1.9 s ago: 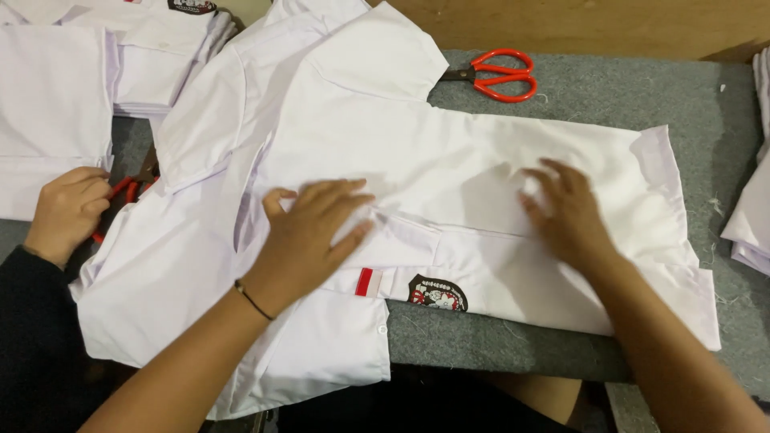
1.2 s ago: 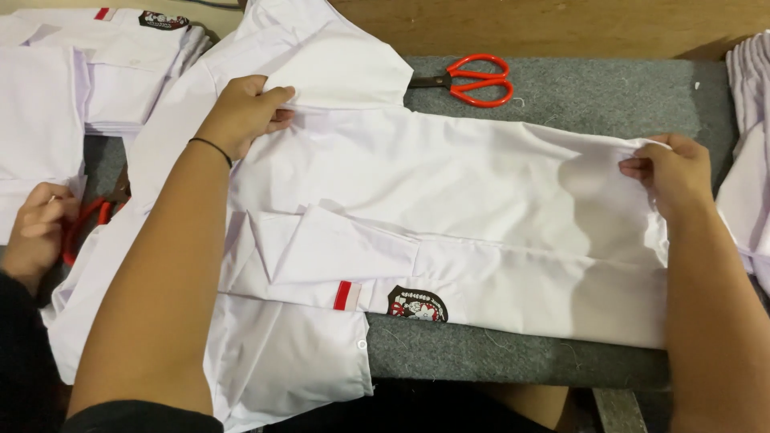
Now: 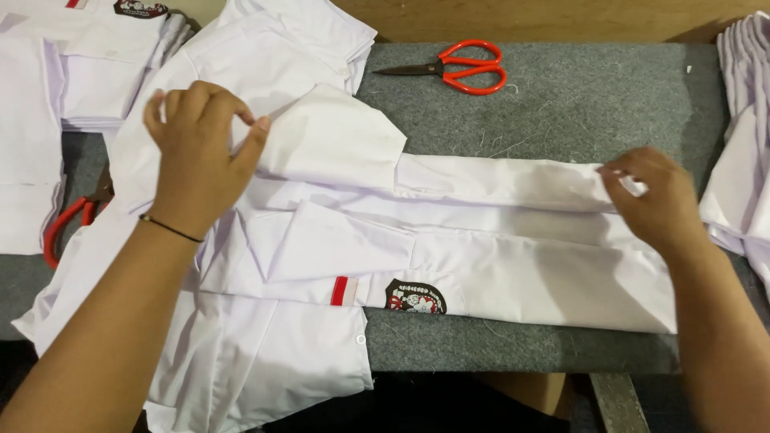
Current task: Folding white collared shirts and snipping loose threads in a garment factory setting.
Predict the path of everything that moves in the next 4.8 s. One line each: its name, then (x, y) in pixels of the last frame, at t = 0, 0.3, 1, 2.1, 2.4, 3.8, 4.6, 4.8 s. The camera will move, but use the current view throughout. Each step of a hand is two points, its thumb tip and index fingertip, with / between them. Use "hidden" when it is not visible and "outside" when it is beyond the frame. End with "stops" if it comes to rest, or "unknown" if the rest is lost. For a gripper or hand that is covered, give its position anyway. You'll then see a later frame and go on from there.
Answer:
white collared shirt with badge: (421, 229) (425, 227) (424, 227) (424, 227) (412, 233) (399, 229) (410, 235) (413, 234)
left hand: (263, 124)/(245, 120) (407, 199)/(409, 175) (410, 213)/(407, 191) (404, 213)/(406, 191) (310, 156)/(315, 130) (251, 248)/(305, 229) (272, 240)/(275, 246) (274, 207)/(267, 222)
right hand: (608, 172)/(601, 170) (482, 171)/(479, 154) (488, 158)/(486, 154) (541, 130)/(548, 109) (436, 161)/(436, 148) (389, 268)/(357, 255) (392, 249)/(371, 243) (404, 192)/(398, 196)

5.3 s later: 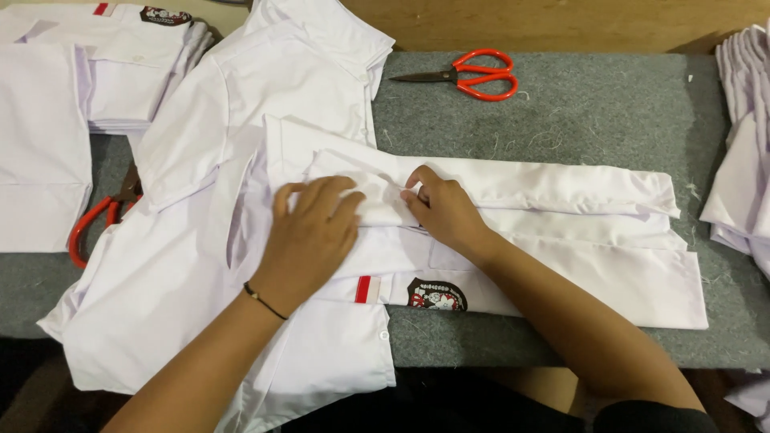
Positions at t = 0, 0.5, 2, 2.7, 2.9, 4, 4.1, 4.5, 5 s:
left hand: (351, 218)/(360, 198) (369, 222)/(382, 195) (345, 141)/(332, 143) (387, 180)/(392, 163) (404, 211)/(398, 181) (402, 215)/(399, 181) (404, 216)/(396, 187) stops
right hand: (410, 196)/(412, 190) (619, 219)/(604, 197) (639, 178)/(656, 203) (647, 179)/(667, 202) (664, 185)/(697, 217) (618, 186)/(620, 176) (518, 200)/(523, 173) (501, 212)/(514, 175) (562, 193)/(582, 161)

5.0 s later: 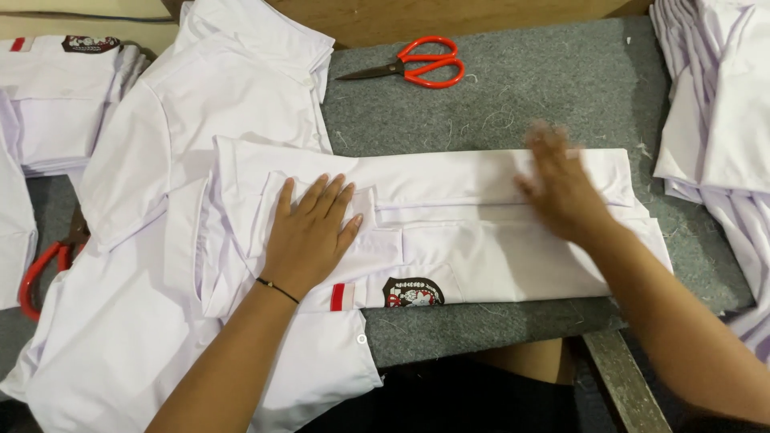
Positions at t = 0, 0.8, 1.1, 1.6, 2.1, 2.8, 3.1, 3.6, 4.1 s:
left hand: (358, 218)/(349, 190) (358, 218)/(349, 190) (360, 217)/(351, 189) (363, 218)/(351, 190) (373, 230)/(367, 194) (378, 243)/(372, 197) (377, 242)/(372, 197) (393, 238)/(392, 198) (536, 223)/(526, 188)
right hand: (515, 173)/(530, 139) (510, 169)/(509, 135) (424, 213)/(412, 169) (607, 171)/(617, 144) (617, 193)/(636, 211) (630, 188)/(649, 211) (635, 187)/(647, 210) (653, 174)/(663, 183) (572, 181)/(581, 184)

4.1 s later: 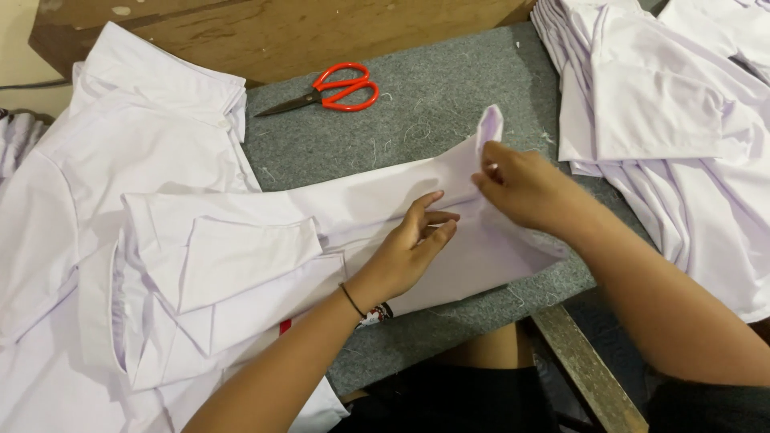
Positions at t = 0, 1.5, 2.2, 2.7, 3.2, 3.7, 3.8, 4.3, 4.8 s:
white collared shirt with badge: (343, 250) (315, 259) stops
left hand: (450, 225)/(441, 193) (520, 275)/(515, 286) (447, 283)/(470, 269) (438, 253)/(467, 243) (441, 296)/(451, 276) (483, 202)/(484, 219) (483, 202)/(485, 220) (493, 217)/(492, 228) (443, 222)/(447, 201)
right hand: (477, 180)/(487, 181) (430, 153)/(434, 162) (429, 163)/(426, 153) (428, 157)/(425, 157) (428, 167)/(434, 139) (442, 166)/(442, 148) (442, 167)/(442, 151) (435, 164)/(435, 160) (430, 171)/(440, 158)

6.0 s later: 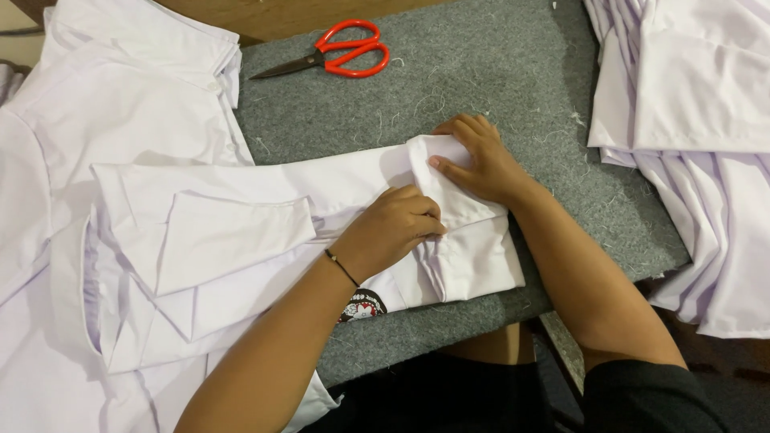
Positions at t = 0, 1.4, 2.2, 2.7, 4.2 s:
left hand: (434, 230)/(440, 233) (433, 349)/(429, 348) (459, 287)/(455, 300) (519, 283)/(520, 278) (458, 264)/(452, 232)
right hand: (431, 161)/(433, 137) (431, 160)/(433, 137) (444, 145)/(442, 144) (439, 148)/(437, 144) (484, 166)/(500, 147)

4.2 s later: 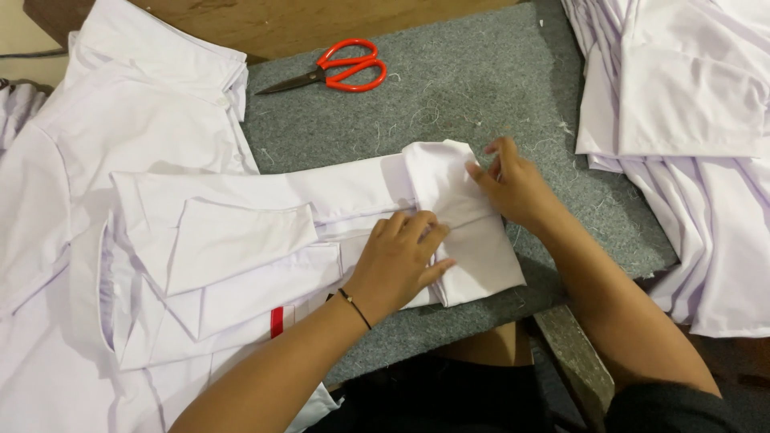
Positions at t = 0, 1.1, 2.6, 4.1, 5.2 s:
white collared shirt with badge: (310, 247) (308, 245) (380, 237) stops
left hand: (450, 263)/(444, 233) (461, 301)/(459, 286) (349, 183)/(401, 189) (329, 211)/(300, 175) (446, 319)/(476, 278)
right hand: (474, 171)/(489, 154) (472, 203)/(491, 202) (423, 223)/(421, 199) (465, 286)/(432, 279) (416, 127)/(400, 139)

